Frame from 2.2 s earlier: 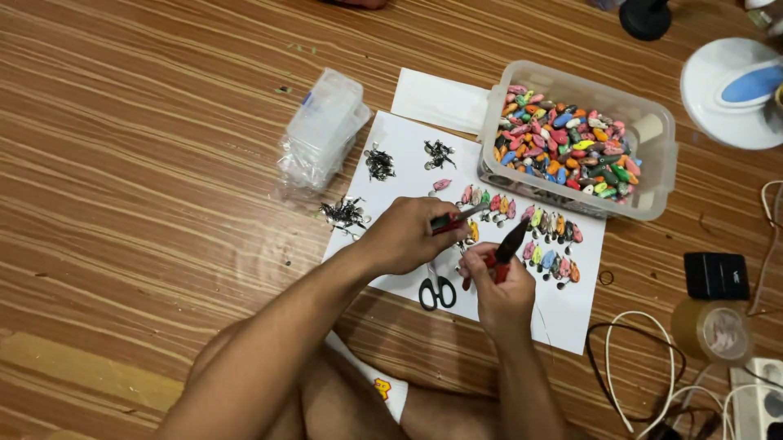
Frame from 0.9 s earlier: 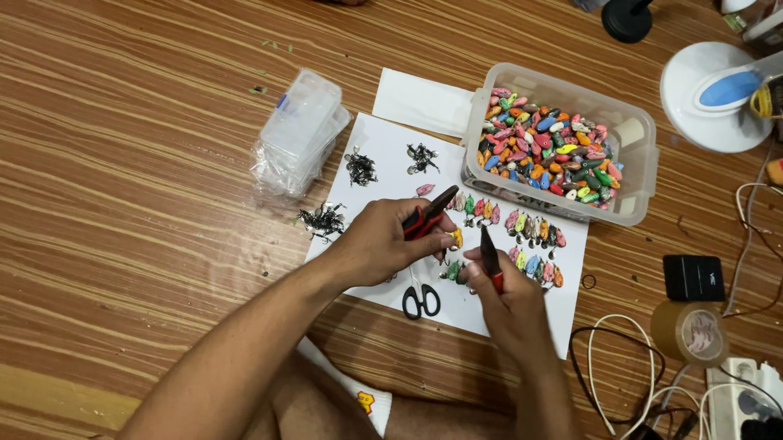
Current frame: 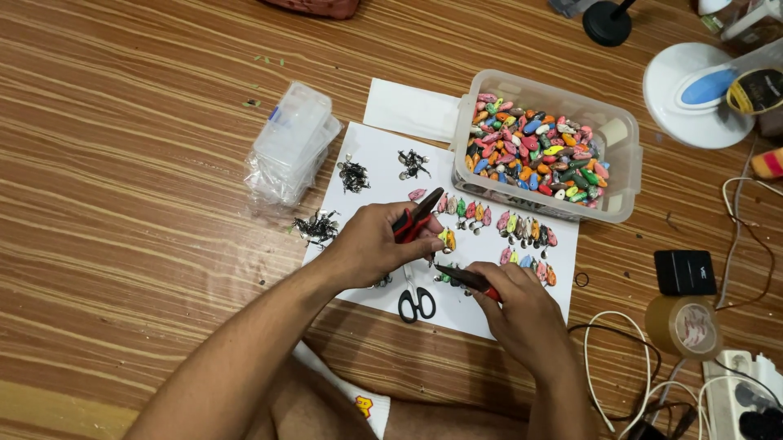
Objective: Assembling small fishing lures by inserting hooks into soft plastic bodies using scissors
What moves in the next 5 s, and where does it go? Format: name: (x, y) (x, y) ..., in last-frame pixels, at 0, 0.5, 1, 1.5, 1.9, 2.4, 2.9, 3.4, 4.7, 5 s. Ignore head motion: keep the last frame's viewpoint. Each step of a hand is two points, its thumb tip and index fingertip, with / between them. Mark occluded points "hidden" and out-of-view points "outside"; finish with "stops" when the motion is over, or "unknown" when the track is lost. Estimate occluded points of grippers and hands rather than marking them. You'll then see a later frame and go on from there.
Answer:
small pliers with red and black handles: (417, 216) (423, 221) (411, 210) (426, 232) (426, 240) (425, 245) (427, 247) (428, 249) (388, 220) (388, 222)
long-nose pliers with red handles: (477, 284) (479, 283) (468, 273) (506, 264) (497, 259) (488, 287) (484, 289) (484, 287) (418, 273) (408, 272)
small dark fishing hook with spinner: (432, 260) (431, 261) (429, 251) (455, 263) (460, 267) (449, 250) (445, 252) (442, 252) (389, 241) (389, 244)
left hand: (437, 248)/(434, 240) (440, 249)/(437, 244) (428, 234)/(428, 226) (451, 256)/(446, 251) (445, 270)/(445, 266) (437, 262)/(452, 253) (436, 268)/(451, 252) (434, 268)/(450, 254) (383, 236)/(388, 232) (384, 239)/(388, 235)
right hand: (477, 296)/(472, 271) (475, 292)/(473, 270) (437, 272)/(438, 262) (472, 259)/(462, 264) (477, 257)/(464, 262) (485, 301)/(473, 273) (482, 303)/(473, 278) (479, 299)/(468, 278) (426, 293)/(424, 266) (415, 294)/(416, 268)

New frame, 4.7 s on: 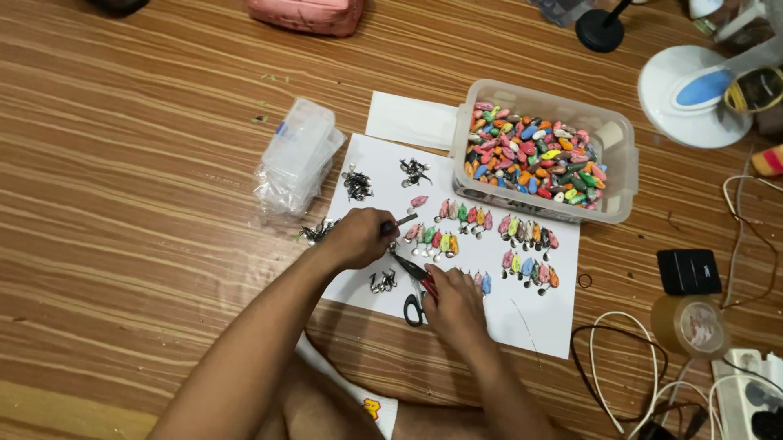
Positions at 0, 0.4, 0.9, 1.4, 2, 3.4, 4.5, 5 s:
small pliers with red and black handles: (391, 225) (392, 228) (380, 240) (379, 232) (386, 260) (376, 241) (361, 212) (361, 214)
long-nose pliers with red handles: (423, 277) (414, 277) (424, 282) (425, 284) (428, 291) (430, 303) (454, 268) (438, 276)
left hand: (387, 241)/(392, 237) (388, 244)/(392, 240) (372, 255)/(376, 248) (367, 247)/(373, 241) (373, 288)/(372, 270) (360, 262)/(360, 259) (365, 228)/(357, 227) (363, 224)/(358, 226)
right hand: (432, 297)/(429, 271) (421, 298)/(422, 272) (431, 303)/(436, 282) (428, 307)/(436, 285) (433, 312)/(438, 292) (436, 322)/(438, 313) (452, 284)/(451, 275) (437, 291)/(435, 284)

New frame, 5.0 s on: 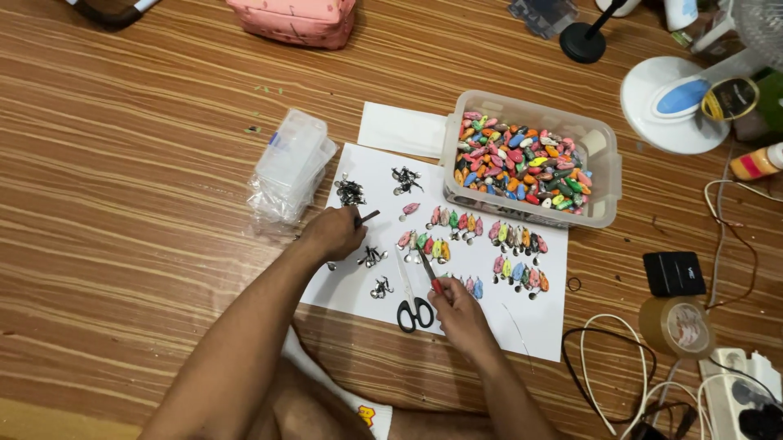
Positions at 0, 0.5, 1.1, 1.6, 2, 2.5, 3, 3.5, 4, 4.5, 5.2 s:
small pliers with red and black handles: (358, 221) (340, 201) (341, 204) (340, 204) (340, 203) (343, 204) (343, 205) (345, 207) (346, 206) (348, 210) (346, 216)
long-nose pliers with red handles: (434, 281) (419, 298) (413, 300) (412, 299) (421, 293) (453, 274) (466, 280) (524, 282) (515, 298) (514, 301) (491, 300)
left hand: (361, 231)/(355, 233) (344, 208)/(336, 207) (348, 212)/(342, 209) (349, 213)/(341, 206) (350, 213)/(342, 206) (351, 214)/(347, 210) (352, 215)/(347, 211) (356, 218)/(349, 214) (359, 219)/(352, 214) (360, 223)/(354, 216) (357, 232)/(352, 224)
right hand: (434, 296)/(432, 289) (416, 314)/(421, 290) (411, 319)/(414, 292) (410, 320)/(411, 291) (416, 308)/(422, 279) (447, 293)/(456, 270) (465, 300)/(468, 277) (516, 296)/(527, 277) (508, 314)/(518, 297) (506, 313)/(517, 296) (481, 315)/(490, 294)

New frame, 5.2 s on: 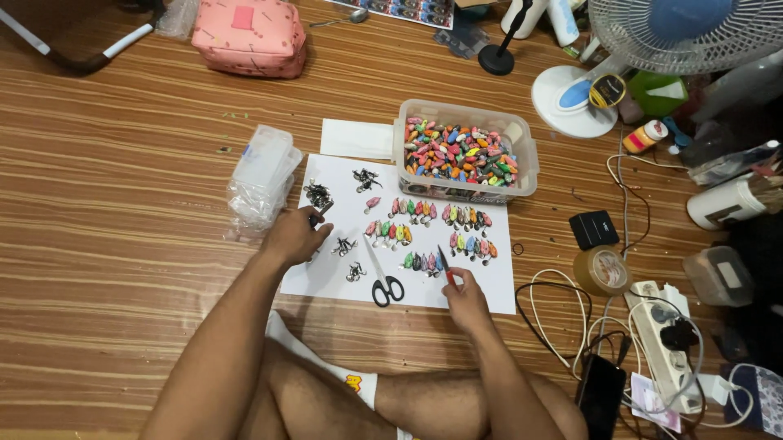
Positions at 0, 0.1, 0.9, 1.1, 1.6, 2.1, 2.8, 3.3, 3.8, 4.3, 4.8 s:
small pliers with red and black handles: (316, 218) (315, 217) (317, 219) (321, 220) (332, 222) (322, 216) (322, 214) (322, 214) (326, 213) (326, 208) (316, 183)
long-nose pliers with red handles: (449, 274) (445, 276) (441, 279) (441, 279) (390, 285) stops
left hand: (326, 229)/(321, 225) (326, 229)/(321, 225) (330, 231)/(324, 228) (331, 233)/(325, 231) (341, 234)/(334, 233) (332, 227)/(325, 226) (333, 226)/(326, 224) (332, 225)/(325, 223) (334, 225)/(328, 221) (336, 217)/(331, 212) (324, 180)/(328, 185)
right hand: (443, 291)/(449, 274) (440, 294)/(445, 276) (441, 301)/(447, 282) (443, 300)/(447, 293) (396, 303)/(401, 299) (392, 311)/(396, 299) (415, 273)/(415, 257) (459, 240)/(463, 234) (462, 223)/(466, 217) (440, 208)/(444, 200) (393, 172)/(396, 165)

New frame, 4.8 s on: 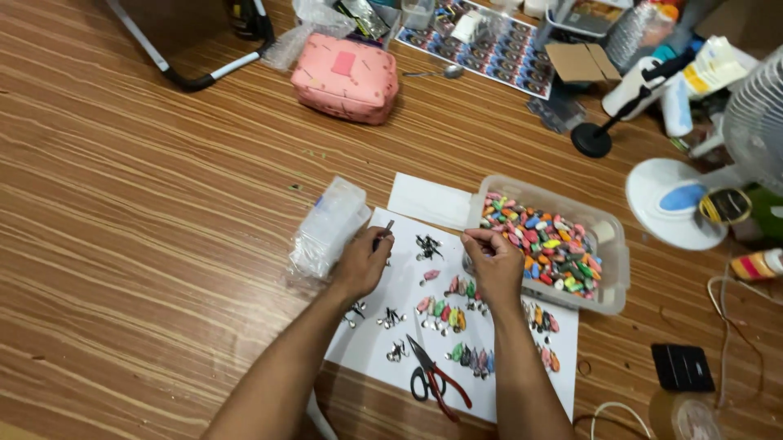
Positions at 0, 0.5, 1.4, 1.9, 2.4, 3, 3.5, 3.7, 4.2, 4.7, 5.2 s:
small pliers with red and black handles: (379, 238) (382, 221) (383, 263) (379, 290) (370, 282) (356, 255) (359, 248) (360, 245) (359, 243) (362, 244) (398, 261)
long-nose pliers with red handles: (431, 369) (431, 369) (431, 369) (432, 354) (439, 345) (431, 347) (432, 351) (427, 346) stops
small dark fishing hook with spinner: hidden hidden hidden hidden hidden hidden hidden hidden (391, 265) (390, 259) (413, 275)
left hand: (388, 238)/(390, 241) (385, 223)/(393, 223) (395, 271)/(392, 266) (386, 300)/(379, 297) (372, 287)/(366, 292) (364, 259)/(356, 266) (366, 252)/(363, 250) (368, 248)/(364, 254) (369, 247)/(365, 248) (368, 250)/(366, 255) (410, 284)/(408, 273)
right hand: (461, 243)/(466, 235) (455, 209)/(453, 190) (470, 297)/(470, 283) (437, 379)/(443, 349) (434, 379)/(446, 357) (425, 360)/(435, 357) (432, 378)/(443, 356) (427, 352)/(437, 331) (390, 266)/(392, 260) (388, 264)/(391, 263) (412, 290)/(420, 267)

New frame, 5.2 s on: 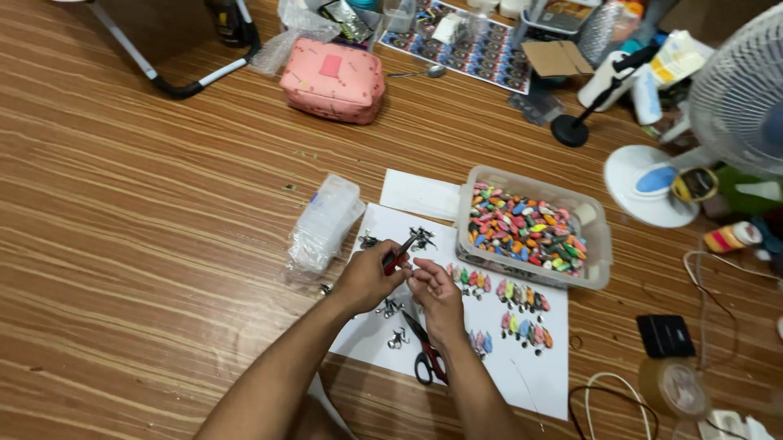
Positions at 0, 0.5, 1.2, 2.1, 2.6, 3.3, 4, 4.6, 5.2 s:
small pliers with red and black handles: (395, 255) (438, 323) (421, 319) (419, 318) (411, 313) (404, 301) (400, 299) stops
long-nose pliers with red handles: (427, 346) (427, 346) (427, 346) (427, 346) (429, 343) (449, 368) (427, 357) (432, 355) (437, 371)
small dark fishing hook with spinner: (410, 269) (450, 325) (453, 320) (449, 324) (436, 323) (432, 314) (427, 307) (433, 305) (433, 311)
left hand: (407, 276)/(406, 266) (433, 338)/(444, 321) (429, 329)/(413, 330) (428, 327)/(410, 322) (421, 319)/(397, 317) (425, 308)/(392, 306) (420, 306)/(387, 303) (424, 306)/(390, 306) (423, 306)/(389, 299)
right hand: (409, 283)/(416, 261) (455, 331)/(446, 330) (455, 337)/(460, 335) (451, 337)/(456, 338) (426, 366)/(438, 340) (441, 382)/(452, 332) (422, 365)/(443, 317) (434, 357)/(435, 314) (444, 373)/(449, 326)

